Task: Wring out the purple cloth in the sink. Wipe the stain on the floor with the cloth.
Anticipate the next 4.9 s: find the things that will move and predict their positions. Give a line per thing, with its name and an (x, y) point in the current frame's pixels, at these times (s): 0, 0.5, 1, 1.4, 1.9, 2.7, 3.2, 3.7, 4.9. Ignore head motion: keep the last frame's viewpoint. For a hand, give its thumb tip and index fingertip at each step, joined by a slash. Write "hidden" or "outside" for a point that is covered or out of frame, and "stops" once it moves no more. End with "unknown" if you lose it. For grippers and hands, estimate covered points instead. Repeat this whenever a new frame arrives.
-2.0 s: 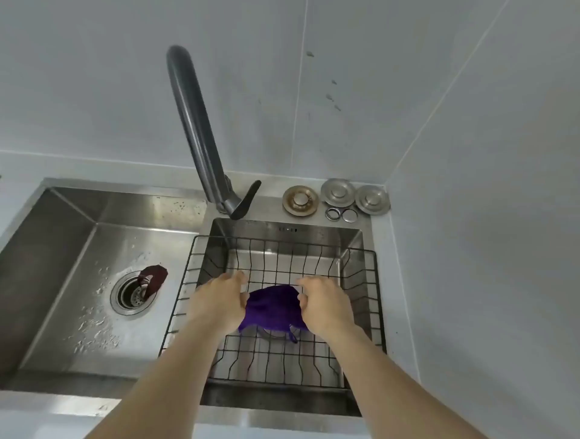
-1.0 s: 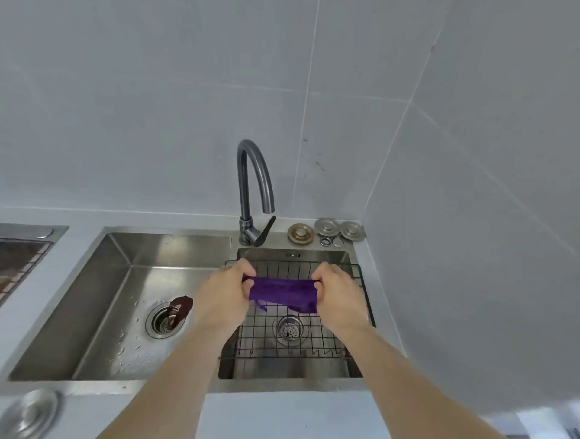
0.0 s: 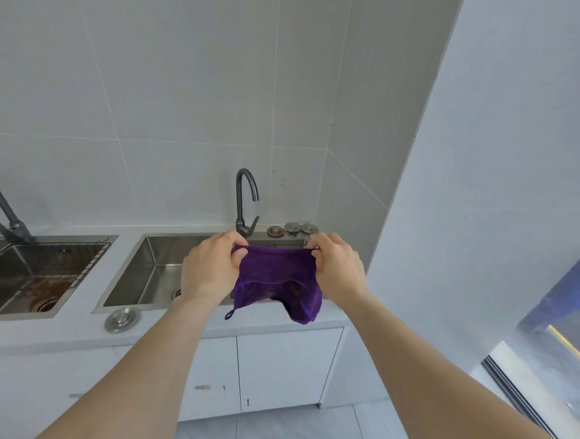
purple cloth: (277, 279) (312, 404) outside outside outside outside outside outside outside
left hand: (243, 246)/(245, 244) (274, 376)/(274, 374) outside outside outside outside stops
right hand: (325, 253)/(311, 250) (356, 376)/(344, 373) outside outside outside outside outside outside outside

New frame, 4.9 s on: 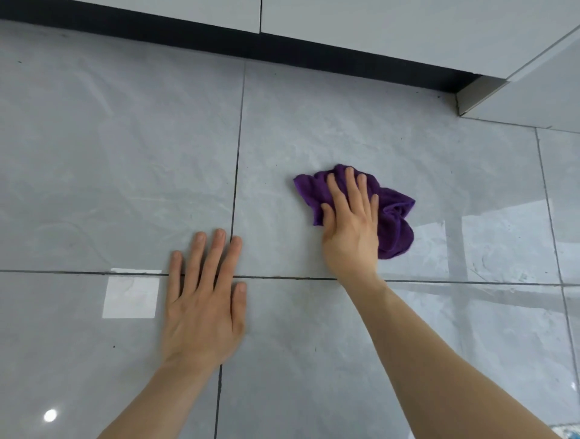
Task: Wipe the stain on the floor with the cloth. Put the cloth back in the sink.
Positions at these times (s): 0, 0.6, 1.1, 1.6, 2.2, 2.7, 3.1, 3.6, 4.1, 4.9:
purple cloth: (357, 206) (337, 334) (303, 352) (291, 326) (430, 273) (298, 346) (315, 361) (326, 367) (313, 391) outside
left hand: (236, 283)/(229, 240) (236, 283)/(229, 240) (235, 283)/(229, 240) (236, 281)/(229, 239) (258, 290)/(254, 244) (237, 281)/(228, 238) (236, 282)/(229, 240) (304, 398)/(332, 356) (274, 438)/(300, 385) unknown
right hand: (330, 205)/(333, 180) (305, 343)/(298, 312) (299, 342)/(301, 332) (274, 332)/(271, 297) (426, 273)/(438, 247) (290, 350)/(292, 318) (308, 369)/(344, 319) (324, 398)/(337, 354) (328, 431)/(320, 386) outside

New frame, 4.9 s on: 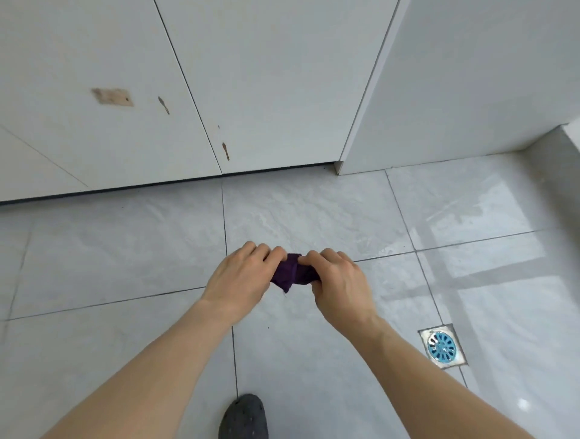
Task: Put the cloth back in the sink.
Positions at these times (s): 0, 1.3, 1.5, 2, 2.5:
purple cloth: (293, 272) hidden hidden hidden outside

